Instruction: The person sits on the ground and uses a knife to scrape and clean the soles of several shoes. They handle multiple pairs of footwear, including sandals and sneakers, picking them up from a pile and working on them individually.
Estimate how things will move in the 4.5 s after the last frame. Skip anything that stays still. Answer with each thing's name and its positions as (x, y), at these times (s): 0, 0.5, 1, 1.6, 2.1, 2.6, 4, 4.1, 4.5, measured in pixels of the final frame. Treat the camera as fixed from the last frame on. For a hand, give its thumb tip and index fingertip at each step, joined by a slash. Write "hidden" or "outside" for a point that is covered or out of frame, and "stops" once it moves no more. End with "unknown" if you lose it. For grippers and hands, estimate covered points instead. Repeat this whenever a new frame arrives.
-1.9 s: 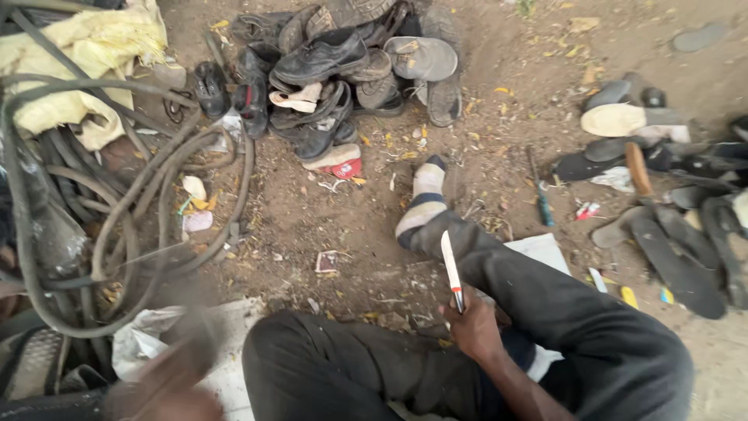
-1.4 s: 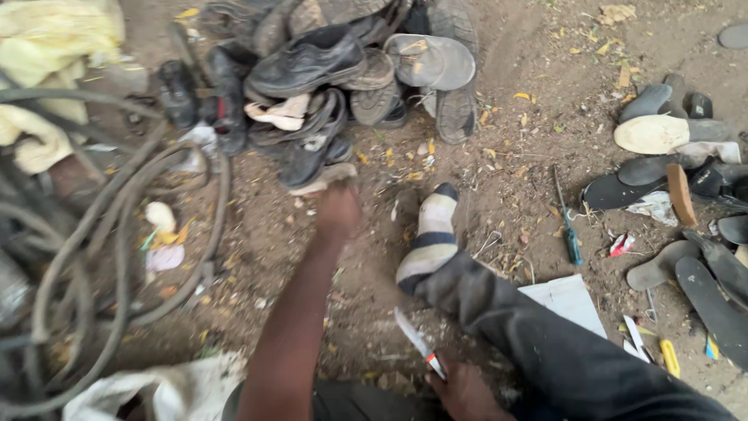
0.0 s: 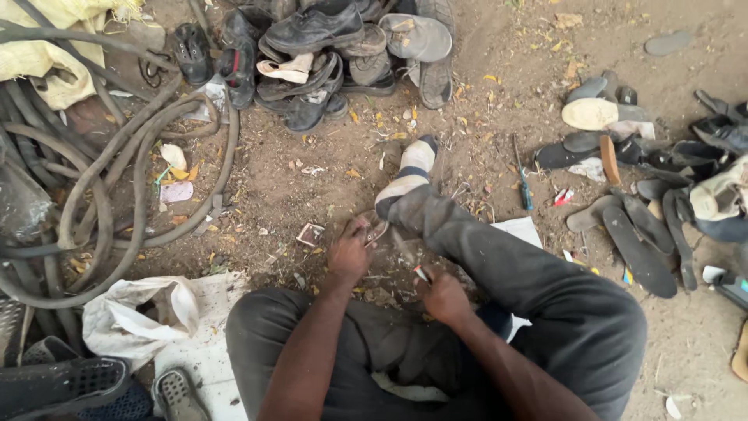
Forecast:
knife with orange and black handle: (413, 264) (392, 239) (396, 261) (402, 271) (390, 259) (382, 265) (367, 265) (364, 278) (382, 305)
small red shoe: (372, 232) (368, 236) (365, 238) (364, 241) (364, 238) (362, 237) (357, 229) (355, 231) (366, 240)
left hand: (376, 249)/(365, 228) (370, 244)/(365, 232) (365, 245)/(363, 238) (363, 247)/(363, 236) (367, 252)/(366, 239) (364, 246)/(362, 236) (359, 236)/(361, 227) (357, 236)/(359, 227) (365, 241)/(362, 233)
right hand: (417, 278)/(422, 274) (400, 256)/(405, 249) (396, 273)/(393, 255) (407, 284)/(412, 282) (396, 276)/(397, 278) (385, 278)/(383, 284) (368, 280)/(372, 282) (365, 292)/(367, 293) (378, 310)/(377, 304)

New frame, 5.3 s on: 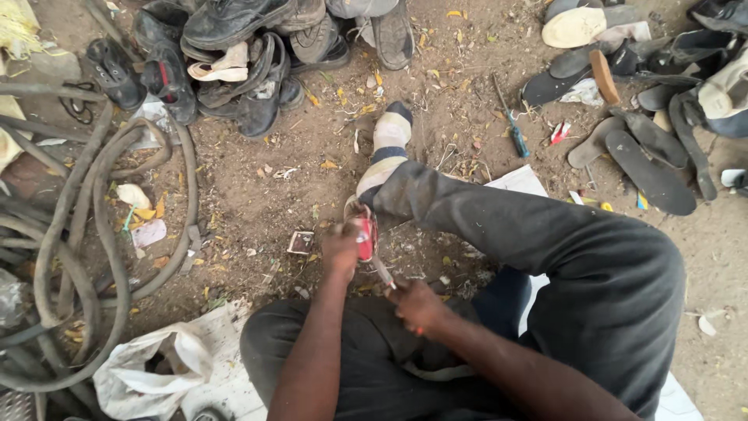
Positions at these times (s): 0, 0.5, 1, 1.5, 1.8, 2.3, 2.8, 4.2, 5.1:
knife with orange and black handle: (385, 275) (379, 273) (397, 243) (394, 240) (386, 283) (391, 253) (382, 253) (383, 229) (382, 303)
small red shoe: (362, 234) (355, 236) (367, 234) (362, 221) (374, 226) (374, 224) (372, 219) (359, 228) (369, 235)
left hand: (360, 223)/(353, 219) (351, 248)/(365, 228) (364, 250)/(369, 225) (375, 242)/(374, 246) (379, 225)/(381, 228) (377, 220)/(379, 221) (365, 208)/(364, 213) (365, 224)/(363, 217) (352, 227)/(352, 218)
right hand: (387, 294)/(386, 296) (385, 293)/(390, 284) (402, 256)/(403, 251) (401, 257)/(404, 256) (403, 309)/(406, 304) (390, 262)/(388, 266) (379, 260)/(378, 266) (390, 269)/(389, 261) (382, 313)/(388, 312)

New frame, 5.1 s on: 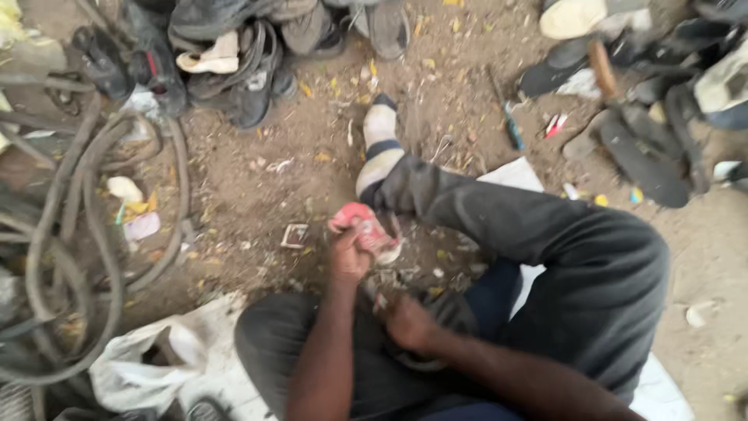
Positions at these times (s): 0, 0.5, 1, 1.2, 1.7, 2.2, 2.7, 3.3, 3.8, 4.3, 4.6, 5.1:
knife with orange and black handle: (376, 295) (412, 270) (407, 275) (405, 276) (399, 281) (398, 250) (392, 261) (378, 246) (379, 242) (389, 245) (405, 212) (400, 227)
small red shoe: (362, 228) (370, 228) (347, 246) (326, 309) (725, 78) hidden hidden hidden hidden hidden hidden hidden
small sole with white toe cap: hidden hidden (380, 236) (380, 236) (380, 236) (380, 236) (380, 236) (360, 236) hidden hidden hidden hidden
tan insole: hidden hidden hidden hidden hidden (370, 230) (345, 218) (594, 109) stops
worn black shoe with grey lining: (255, 94) (255, 94) (255, 94) (255, 94) (255, 94) (255, 94) (255, 94) (255, 94) (255, 94) (267, 127) (314, 226) (310, 195)
pink sandal with beige straps: (209, 55) (209, 55) (209, 55) (209, 55) (209, 55) (209, 55) (209, 55) (209, 55) (209, 55) (201, 69) (230, 166) (230, 166)
dusty black shoe: hidden hidden hidden hidden hidden hidden hidden hidden (210, 85) (227, 90) (201, 152) (201, 152)
left hand: (346, 219)/(345, 211) (367, 217)/(366, 210) (343, 248)/(343, 241) (314, 298)/(320, 300) (397, 202)/(369, 174) (375, 240)/(363, 236) (343, 230)/(340, 228) (354, 227)/(335, 230) (203, 287)/(193, 271) (270, 167)/(270, 170) (383, 244)/(367, 238) (319, 220)/(286, 195)
right hand: (376, 305)/(382, 303) (416, 282)/(412, 288) (373, 273)/(372, 269) (371, 320)/(366, 307) (400, 295)/(399, 289) (405, 270)/(410, 265) (402, 279)/(405, 272) (387, 270)/(390, 264) (386, 261)/(391, 261) (395, 269)/(396, 264) (408, 241)/(404, 238) (403, 251)/(409, 247)

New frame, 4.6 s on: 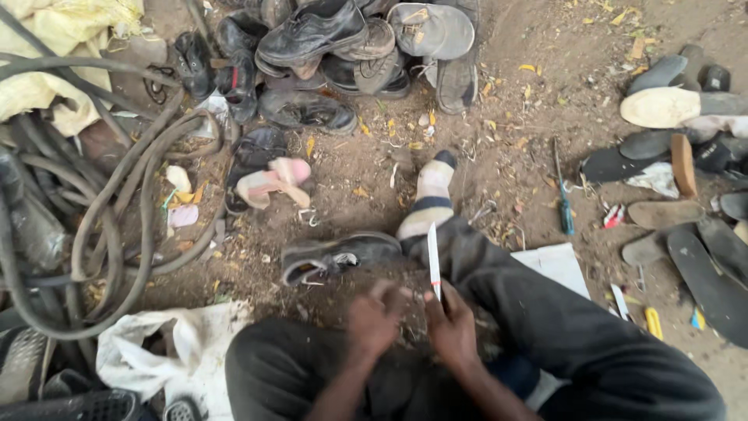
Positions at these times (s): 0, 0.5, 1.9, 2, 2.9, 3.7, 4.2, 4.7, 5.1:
knife with orange and black handle: (435, 267) (426, 281) (403, 274) (398, 278) (381, 296) (361, 333) (420, 317) (422, 353) (425, 360)
worn black shoe with grey lining: (341, 256) (347, 223) (370, 252) (367, 254) (365, 253) (379, 257) (406, 270) (417, 285) (431, 288)
left hand: (404, 294)/(390, 282) (349, 248)/(324, 217) (383, 270)/(380, 265) (382, 269)/(380, 266) (381, 265)/(376, 261) (375, 262)/(369, 255) (421, 295)/(406, 296) (423, 290)/(415, 306) (425, 274)/(426, 280)
right hand: (430, 298)/(427, 293) (423, 307)/(430, 304) (405, 295)/(409, 280) (404, 297)/(406, 284) (383, 304)/(380, 311) (361, 347)/(365, 344) (416, 328)/(414, 320) (422, 374)/(424, 358) (418, 362)/(419, 351)

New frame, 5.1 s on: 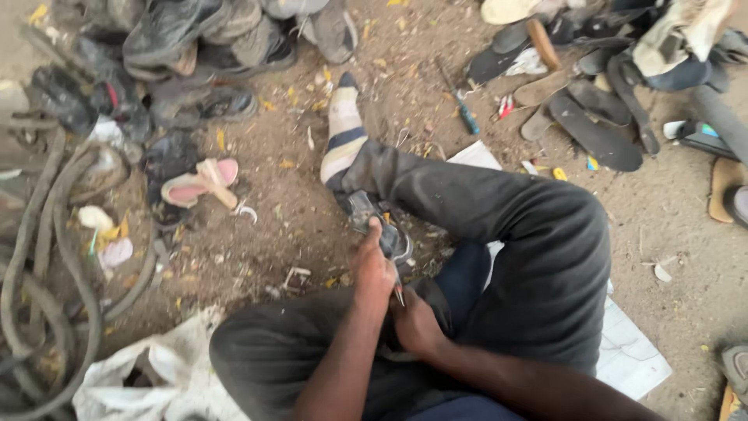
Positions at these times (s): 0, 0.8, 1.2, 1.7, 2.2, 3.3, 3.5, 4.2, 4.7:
knife with orange and black handle: (400, 296) (388, 269) (384, 237) (376, 245) (364, 242) (369, 295) (365, 282) (357, 230) (357, 249)
worn black shoe with grey lining: (379, 229) (386, 224) (340, 243) (336, 227) (335, 231) (325, 229) (332, 228) (329, 218) (331, 219)
left hand: (370, 220)/(373, 226) (374, 245)/(375, 241) (368, 228)/(364, 228) (354, 215)/(346, 217) (346, 218)/(340, 224) (331, 236)/(317, 230) (342, 281)/(330, 258) (338, 249)/(329, 249) (342, 250)/(334, 251)
right hand: (394, 300)/(392, 291) (393, 289)/(387, 282) (390, 249)/(395, 250) (381, 257)/(381, 249) (378, 268)/(376, 257) (372, 306)/(377, 299) (364, 297)/(370, 290) (363, 242)/(367, 236) (368, 268)/(373, 262)

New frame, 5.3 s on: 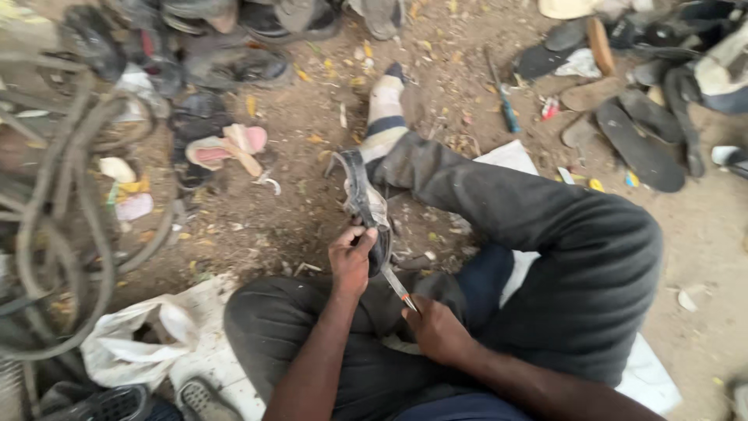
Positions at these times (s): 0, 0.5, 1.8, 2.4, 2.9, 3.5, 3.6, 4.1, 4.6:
knife with orange and black handle: (400, 290) (402, 280) (538, 41) (368, 221) (359, 250) (391, 272) (415, 288) (409, 247) (384, 235)
worn black shoe with grey lining: (367, 210) (381, 217) (329, 192) (348, 199) (336, 218) (322, 249) (323, 249) (304, 229) (337, 187)
pale grey shoe lining piece: (374, 208) (391, 201) (563, 11) outside stops
dark brown shoe sole: hidden (399, 245) (370, 224) stops
left hand: (373, 233)/(372, 235) (369, 233)/(372, 239) (343, 229)/(305, 218) (349, 230)/(340, 233) (336, 250)/(325, 249) (331, 268)/(325, 269) (338, 277)/(332, 276) (309, 243)/(298, 235) (358, 201)/(341, 197)
right hand: (401, 303)/(403, 296) (397, 300)/(401, 286) (519, 76)/(531, 83) (368, 232)/(369, 228) (371, 259)/(379, 263) (410, 287)/(404, 282) (437, 298)/(430, 292) (416, 267)/(411, 259) (385, 241)/(384, 237)

